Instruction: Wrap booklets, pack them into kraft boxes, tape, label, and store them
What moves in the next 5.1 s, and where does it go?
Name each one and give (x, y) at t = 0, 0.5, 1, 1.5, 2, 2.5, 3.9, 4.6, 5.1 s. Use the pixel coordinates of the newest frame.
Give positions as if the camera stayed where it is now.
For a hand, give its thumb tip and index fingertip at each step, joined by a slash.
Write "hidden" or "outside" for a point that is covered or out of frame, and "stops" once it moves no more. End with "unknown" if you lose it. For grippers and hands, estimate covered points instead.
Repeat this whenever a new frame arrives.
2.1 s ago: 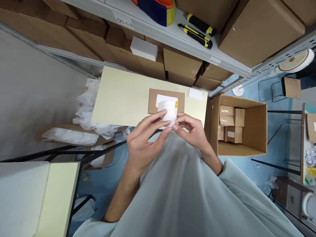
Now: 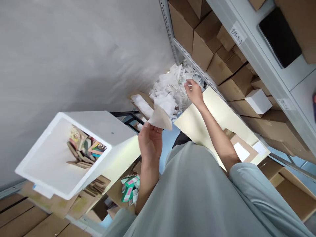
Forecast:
white adhesive label with yellow mark: (160, 118) (240, 159) (278, 194) (265, 196) (260, 199) (257, 186) (239, 151) stops
left hand: (149, 122)/(153, 122) (238, 159)/(234, 157) (275, 204)/(266, 195) (261, 201)/(252, 194) (258, 199)/(249, 191) (251, 198)/(250, 197) (232, 146)/(230, 144) (231, 146)/(230, 144) (237, 146)/(236, 140)
right hand: (183, 82)/(184, 81) (241, 170)/(235, 169) (287, 203)/(273, 195) (275, 202)/(266, 199) (271, 205)/(262, 204) (268, 200)/(264, 200) (246, 158)/(244, 158) (243, 154)/(241, 155) (243, 153)/(243, 148)

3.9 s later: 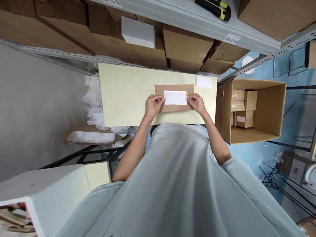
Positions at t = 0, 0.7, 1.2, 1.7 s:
left hand: (164, 99)/(164, 99) (167, 100)/(165, 99) (169, 95)/(166, 91) (174, 99)/(168, 88)
right hand: (186, 98)/(187, 100) (186, 98)/(186, 100) (182, 98)/(182, 93) (184, 99)/(184, 89)

